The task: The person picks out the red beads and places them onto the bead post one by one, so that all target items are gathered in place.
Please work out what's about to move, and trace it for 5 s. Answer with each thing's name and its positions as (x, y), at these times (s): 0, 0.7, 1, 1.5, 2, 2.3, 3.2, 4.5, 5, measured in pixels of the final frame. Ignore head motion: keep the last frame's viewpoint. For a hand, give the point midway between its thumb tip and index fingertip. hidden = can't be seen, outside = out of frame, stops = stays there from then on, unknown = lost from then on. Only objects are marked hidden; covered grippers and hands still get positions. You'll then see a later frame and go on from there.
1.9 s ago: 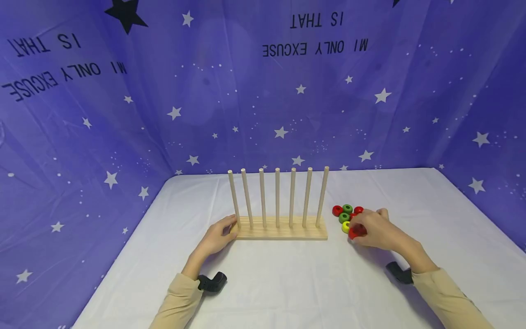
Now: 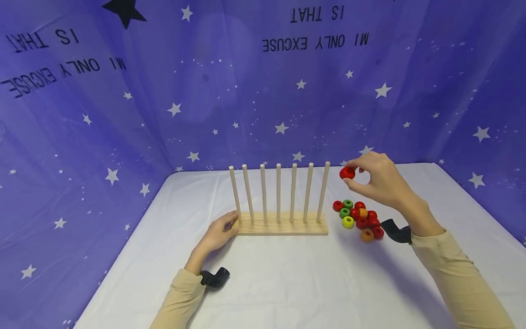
red bead: (347, 174) (336, 160) (331, 159) (327, 167) (325, 172) (323, 182) (320, 208) (319, 217) (318, 218)
right hand: (346, 176) (334, 163) (329, 163) (325, 169) (323, 175) (322, 184) (318, 212) (318, 220) (319, 222)

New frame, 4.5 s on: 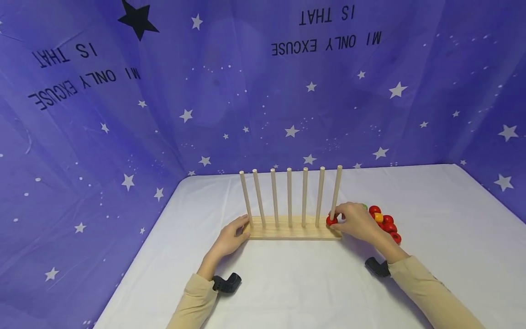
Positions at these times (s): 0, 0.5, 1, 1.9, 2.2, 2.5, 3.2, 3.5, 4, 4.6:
right hand: (330, 224) (331, 227) (333, 226) (360, 211) (364, 210) (366, 213) (366, 216) stops

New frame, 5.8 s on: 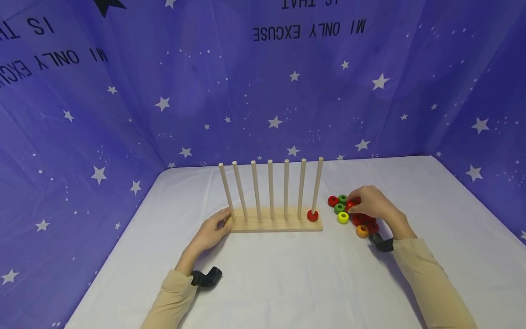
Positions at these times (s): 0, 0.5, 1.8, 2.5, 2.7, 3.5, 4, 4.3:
red bead: (350, 207) (350, 203) (336, 174) (330, 155) (329, 154) (319, 155) (319, 160) (318, 165)
right hand: (346, 207) (347, 204) (335, 175) (329, 156) (329, 153) (320, 155) (320, 161) (317, 165)

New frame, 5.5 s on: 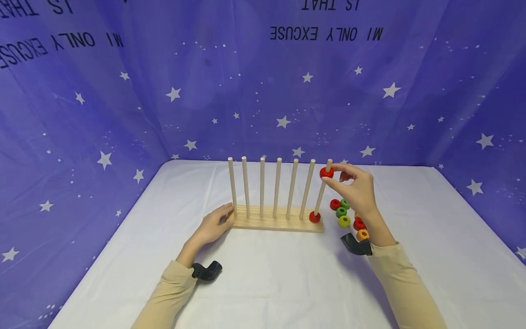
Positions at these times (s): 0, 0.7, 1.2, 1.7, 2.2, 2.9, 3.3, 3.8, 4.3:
red bead: (326, 174) (323, 189) (321, 198) (319, 202) (318, 207) (316, 212) stops
right hand: (325, 173) (323, 190) (319, 200) (319, 206) (317, 210) (316, 215) (315, 215) (332, 204) (357, 195)

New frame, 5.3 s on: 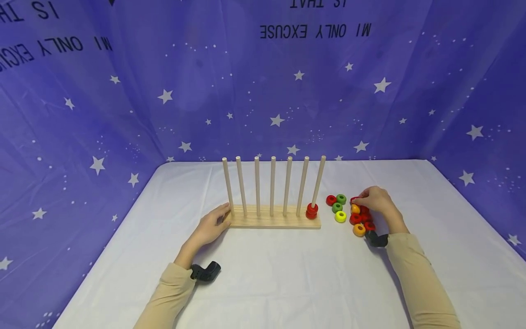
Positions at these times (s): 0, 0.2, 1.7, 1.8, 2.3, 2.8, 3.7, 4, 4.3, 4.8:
red bead: (355, 201) (355, 201) (356, 195) (356, 194) (355, 180) (355, 170) (349, 160) (346, 158) (343, 158) (334, 155)
right hand: (358, 203) (358, 203) (356, 198) (355, 197) (356, 181) (355, 169) (350, 160) (346, 158) (341, 158) (332, 155)

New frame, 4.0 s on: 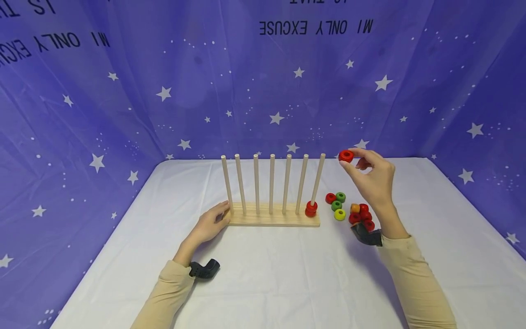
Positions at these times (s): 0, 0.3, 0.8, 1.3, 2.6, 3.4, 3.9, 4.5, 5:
red bead: (346, 156) (342, 156) (333, 153) (324, 155) (319, 169) (318, 178) (316, 184) (315, 191) (314, 198)
right hand: (346, 157) (341, 156) (332, 153) (323, 155) (320, 169) (317, 178) (316, 186) (315, 193) (314, 202)

